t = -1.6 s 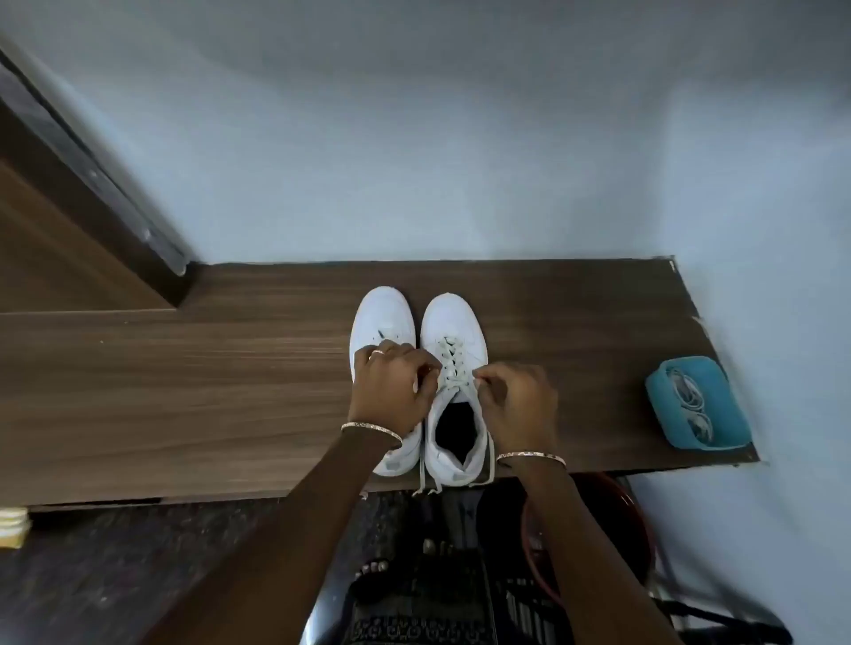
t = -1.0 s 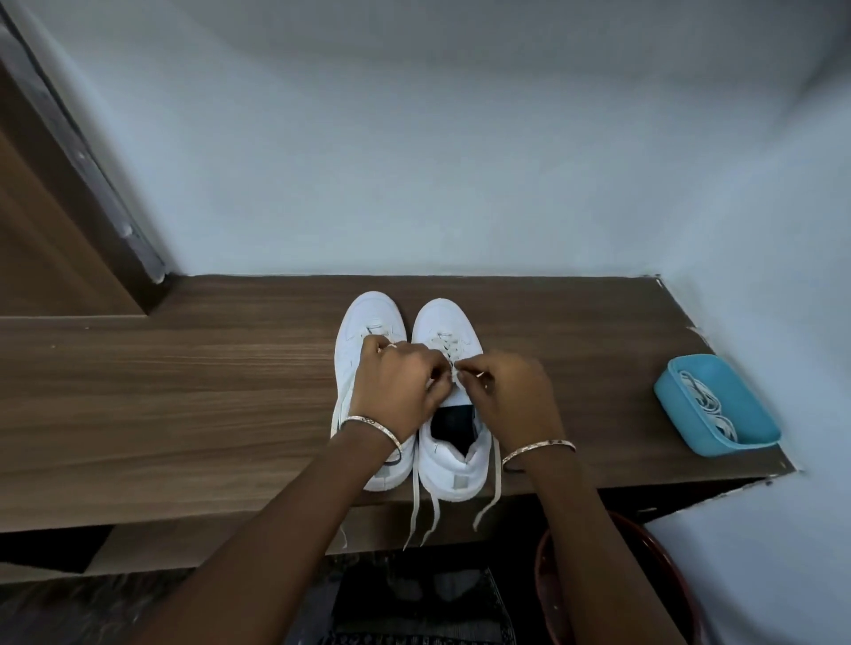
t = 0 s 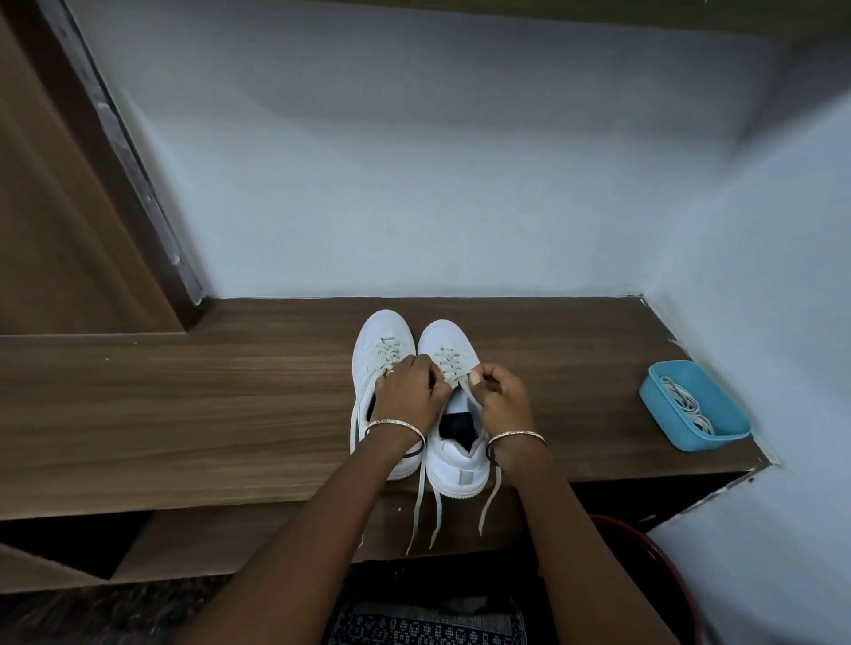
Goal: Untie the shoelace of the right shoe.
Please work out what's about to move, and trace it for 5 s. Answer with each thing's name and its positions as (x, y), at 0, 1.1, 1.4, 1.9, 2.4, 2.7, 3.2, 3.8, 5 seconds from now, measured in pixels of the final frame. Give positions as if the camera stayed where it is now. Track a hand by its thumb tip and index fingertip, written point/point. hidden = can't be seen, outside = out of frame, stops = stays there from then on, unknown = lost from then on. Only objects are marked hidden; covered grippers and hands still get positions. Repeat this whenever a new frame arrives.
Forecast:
white sneaker: (386, 394) (386, 394) (386, 394) (386, 394) (377, 391) (364, 391) stops
white shoelace: (457, 379) (426, 361) (384, 352) (449, 389) (498, 395) (495, 394) (461, 379) (453, 377) (432, 379)
left hand: (441, 377)/(434, 378) (377, 303)/(384, 342) (322, 283)/(332, 314) (438, 396)/(438, 419) (404, 432)/(410, 397) (400, 411)/(403, 398) (450, 376)/(456, 368) (437, 372)/(440, 379) (412, 340)/(417, 343)
right hand: (471, 378)/(468, 382) (452, 382)/(452, 369) (471, 363)/(477, 372) (459, 391)/(459, 387) (600, 336)/(569, 359) (566, 426)/(597, 432) (457, 387)/(459, 371) (472, 384)/(482, 374) (470, 387)/(457, 372)

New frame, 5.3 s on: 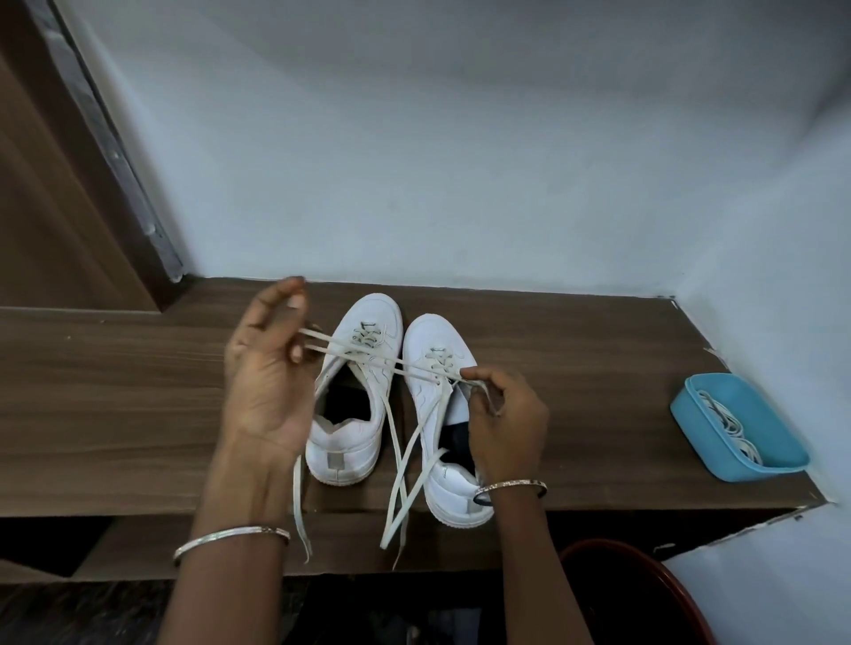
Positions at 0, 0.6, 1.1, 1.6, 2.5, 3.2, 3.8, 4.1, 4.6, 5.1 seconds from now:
white sneaker: (447, 418) (448, 417) (450, 420) (451, 416) (473, 429) (474, 423) (473, 414) stops
white shoelace: (404, 371) (379, 380) (431, 404) (464, 376) (477, 398) (502, 392) (511, 391) (517, 398) (496, 397) (475, 374)
left hand: (311, 301)/(303, 284) (75, 234)/(87, 195) (402, 371)/(405, 368) (466, 378)/(471, 360) (469, 380)/(466, 379) (474, 380)/(473, 378) (454, 376)/(454, 366) (450, 383)/(454, 366) (458, 348)/(455, 358) (484, 382)/(461, 379)
right hand: (480, 395)/(464, 373) (482, 394)/(466, 374) (471, 384)/(459, 380) (495, 356)/(490, 363) (527, 337)/(515, 354) (568, 328)/(497, 334) (588, 376)/(577, 369) (578, 380)/(577, 374) (519, 362)/(530, 365) (480, 385)/(475, 380)

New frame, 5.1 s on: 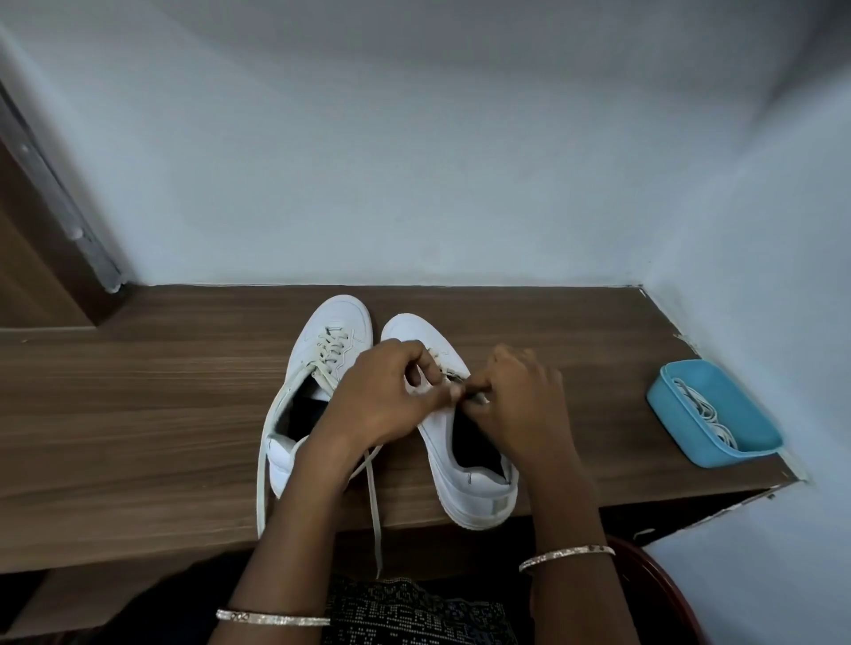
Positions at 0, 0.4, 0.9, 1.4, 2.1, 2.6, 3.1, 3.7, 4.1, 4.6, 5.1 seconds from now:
white sneaker: (452, 419) (444, 416) (433, 415) stops
white shoelace: (451, 378) (460, 385) (470, 400) (435, 375) (437, 368) (400, 358) (396, 369) (415, 360) (398, 370) (418, 359) (427, 365)
left hand: (461, 386)/(436, 384) (456, 408)/(433, 379) (425, 379)/(414, 381) (426, 359)/(427, 359) (434, 358)/(435, 358) (337, 286)/(345, 318) (364, 324)/(334, 312) (395, 334)/(402, 341) (367, 328)/(374, 336) (415, 354)/(395, 364) (441, 386)/(418, 371)
right hand: (457, 388)/(451, 383) (470, 385)/(479, 391) (497, 364)/(514, 369) (443, 387)/(449, 382) (454, 377)/(463, 387) (459, 381)/(465, 389) (457, 381)/(465, 390) (459, 386)/(466, 393) (451, 377)/(461, 377) (448, 355)/(429, 341) (439, 372)/(426, 358)

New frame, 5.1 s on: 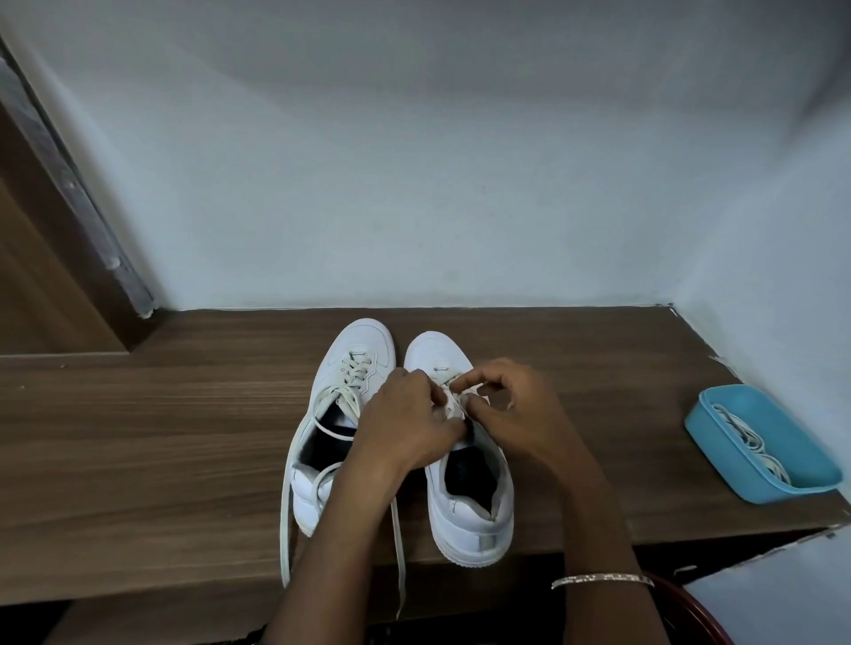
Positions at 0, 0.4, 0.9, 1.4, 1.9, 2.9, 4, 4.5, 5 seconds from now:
white shoelace: (453, 392) (440, 389) (447, 380) (492, 387) (472, 404) (454, 391) (443, 389) (453, 391) (443, 388)
left hand: (468, 414)/(443, 398) (435, 398)/(418, 423) (434, 398)/(427, 415) (434, 398)/(431, 419) (433, 403)/(432, 417) (430, 403)/(429, 416) (420, 380)/(402, 414) (432, 395)/(432, 400) (428, 391)/(428, 404)
right hand: (465, 399)/(452, 385) (467, 406)/(452, 387) (471, 371)/(472, 373) (568, 351)/(545, 354) (520, 367)/(518, 350) (463, 374)/(466, 367) (455, 387)/(472, 387) (449, 403)/(441, 384) (449, 392)/(452, 385)

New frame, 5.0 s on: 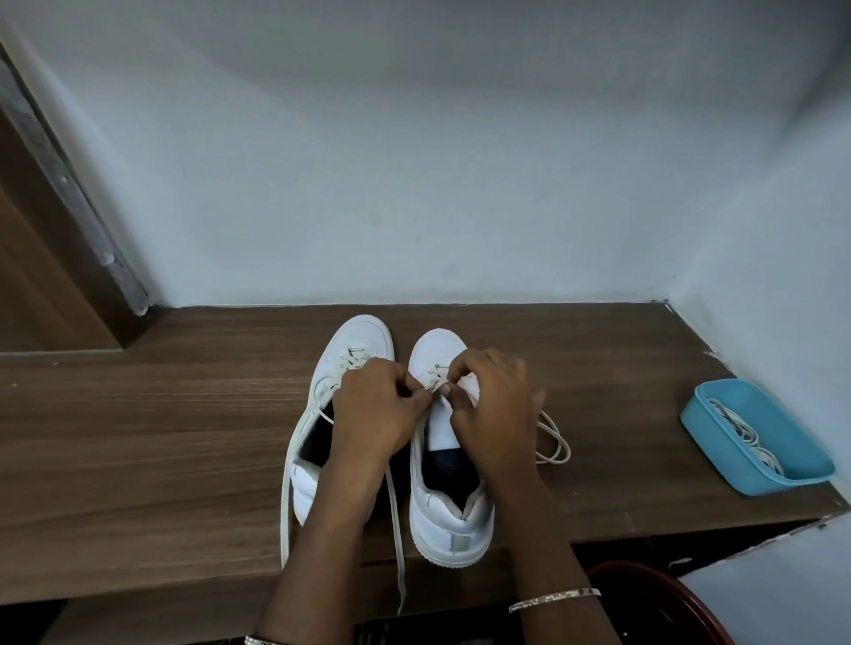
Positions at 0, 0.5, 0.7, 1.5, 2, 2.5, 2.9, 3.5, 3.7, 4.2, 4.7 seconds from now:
white shoelace: (443, 383) (469, 376) (496, 381) (441, 390) (501, 406) (451, 384) (509, 419) (478, 392) (453, 414) (453, 417) (426, 369)
left hand: (428, 386)/(428, 399) (420, 394)/(425, 409) (420, 395)/(425, 411) (419, 391)/(424, 406) (419, 392)/(424, 404) (418, 392)/(421, 405) (421, 393)/(423, 398) (437, 377)/(446, 369) (435, 376)/(441, 370) (432, 377)/(436, 376) (395, 325)/(401, 316)
right hand: (448, 387)/(452, 380) (498, 354)/(517, 346) (550, 348)/(547, 344) (436, 387)/(444, 385) (539, 368)/(547, 349) (440, 379)/(447, 380) (529, 386)/(538, 385) (463, 377)/(462, 377) (444, 461)/(446, 462) (447, 425)/(462, 402) (473, 412)/(480, 408)

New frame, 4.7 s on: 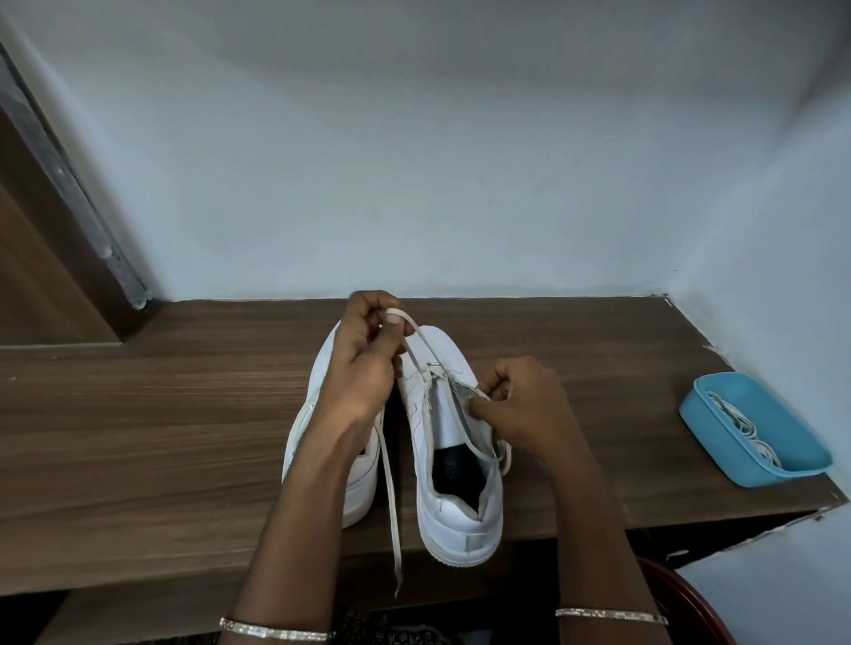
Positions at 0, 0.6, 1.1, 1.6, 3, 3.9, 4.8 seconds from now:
white shoelace: (425, 362) (430, 387) (453, 388) (414, 387) (447, 373) stops
left hand: (394, 318)/(400, 309) (311, 341)/(303, 300) (449, 372)/(442, 367) (287, 307)/(287, 306) (424, 379)/(437, 367) (427, 375)/(433, 367) (438, 356)/(429, 367)
right hand: (472, 405)/(479, 401) (472, 404)/(481, 401) (466, 399)/(482, 400) (476, 404)/(485, 401) (460, 370)/(459, 368) (433, 386)/(450, 371) (474, 394)/(479, 387)

